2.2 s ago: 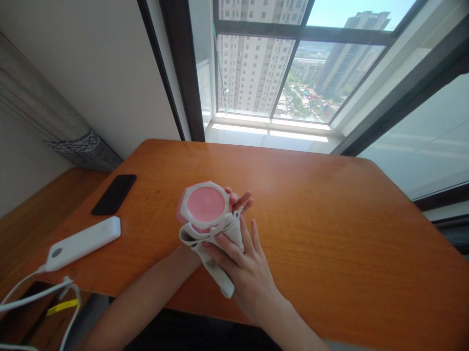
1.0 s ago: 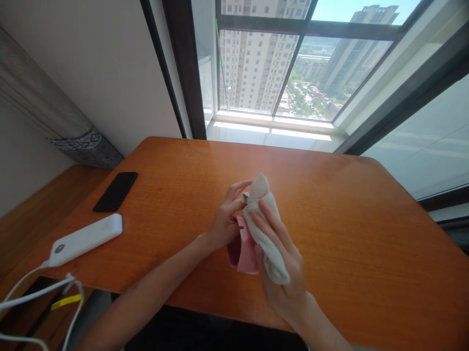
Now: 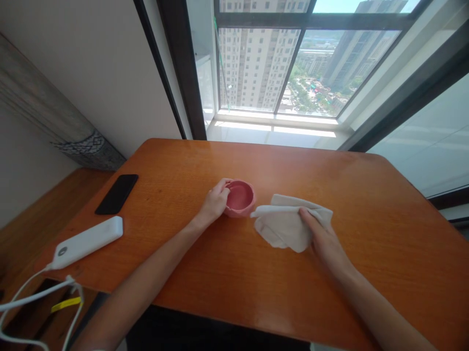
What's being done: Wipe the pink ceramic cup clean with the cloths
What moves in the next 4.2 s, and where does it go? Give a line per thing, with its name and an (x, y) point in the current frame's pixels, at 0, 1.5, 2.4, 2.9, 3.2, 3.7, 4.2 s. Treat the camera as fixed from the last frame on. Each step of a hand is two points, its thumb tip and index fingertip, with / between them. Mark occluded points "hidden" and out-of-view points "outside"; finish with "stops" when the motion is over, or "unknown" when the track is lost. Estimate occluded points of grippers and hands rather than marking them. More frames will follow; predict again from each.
white cleaning cloth: (289, 223) (236, 233) (221, 275) (234, 285) (241, 273) (241, 275) (245, 277)
left hand: (228, 189)/(235, 184) (224, 214)/(227, 210) (159, 273)/(166, 261) (196, 216)/(197, 212) (186, 286)/(195, 282) (162, 317)/(181, 313) (179, 296)/(179, 299)
right hand: (298, 209)/(291, 208) (249, 253)/(258, 220) (307, 267)/(303, 264) (291, 222)/(289, 220) (291, 287)/(285, 281) unknown

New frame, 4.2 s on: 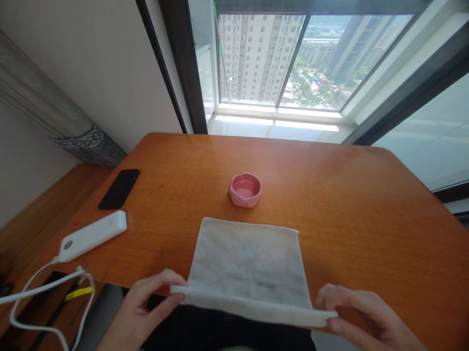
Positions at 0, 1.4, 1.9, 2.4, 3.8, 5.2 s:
white cleaning cloth: (249, 270) (246, 250) (245, 249) (243, 254) (226, 267) (216, 243)
left hand: (184, 288)/(184, 291) (232, 246)/(229, 220) (200, 257)/(191, 253) (194, 261)/(186, 250) (207, 318)/(209, 322) (216, 247)/(208, 220)
right hand: (323, 303)/(321, 302) (260, 265)/(261, 230) (259, 250)/(245, 232) (210, 232)/(209, 227) (261, 280)/(265, 284) (220, 243)/(211, 218)

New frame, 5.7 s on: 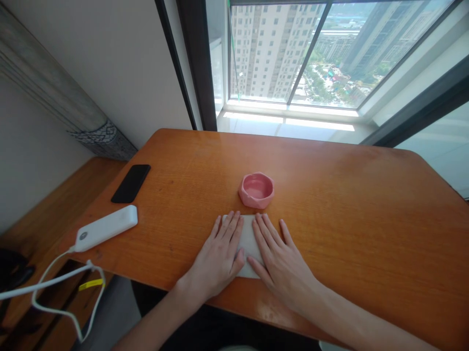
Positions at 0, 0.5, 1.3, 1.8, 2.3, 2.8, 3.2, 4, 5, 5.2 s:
pink faceted ceramic cup: (256, 190) (256, 190) (256, 190) (256, 190) (256, 190) (256, 190) (256, 190) (333, 177) (374, 182) (374, 182)
white cleaning cloth: (248, 246) (257, 241) stops
left hand: (240, 248)/(245, 219) (231, 181)/(239, 178) unknown
right hand: (249, 255)/(249, 221) (291, 197)/(290, 176) (287, 185)/(285, 174) (286, 186)/(285, 174) (286, 185)/(285, 174) (286, 186)/(284, 174) (287, 184)/(284, 173) (326, 188)/(338, 188) (313, 235)/(312, 207) (252, 276)/(235, 255)

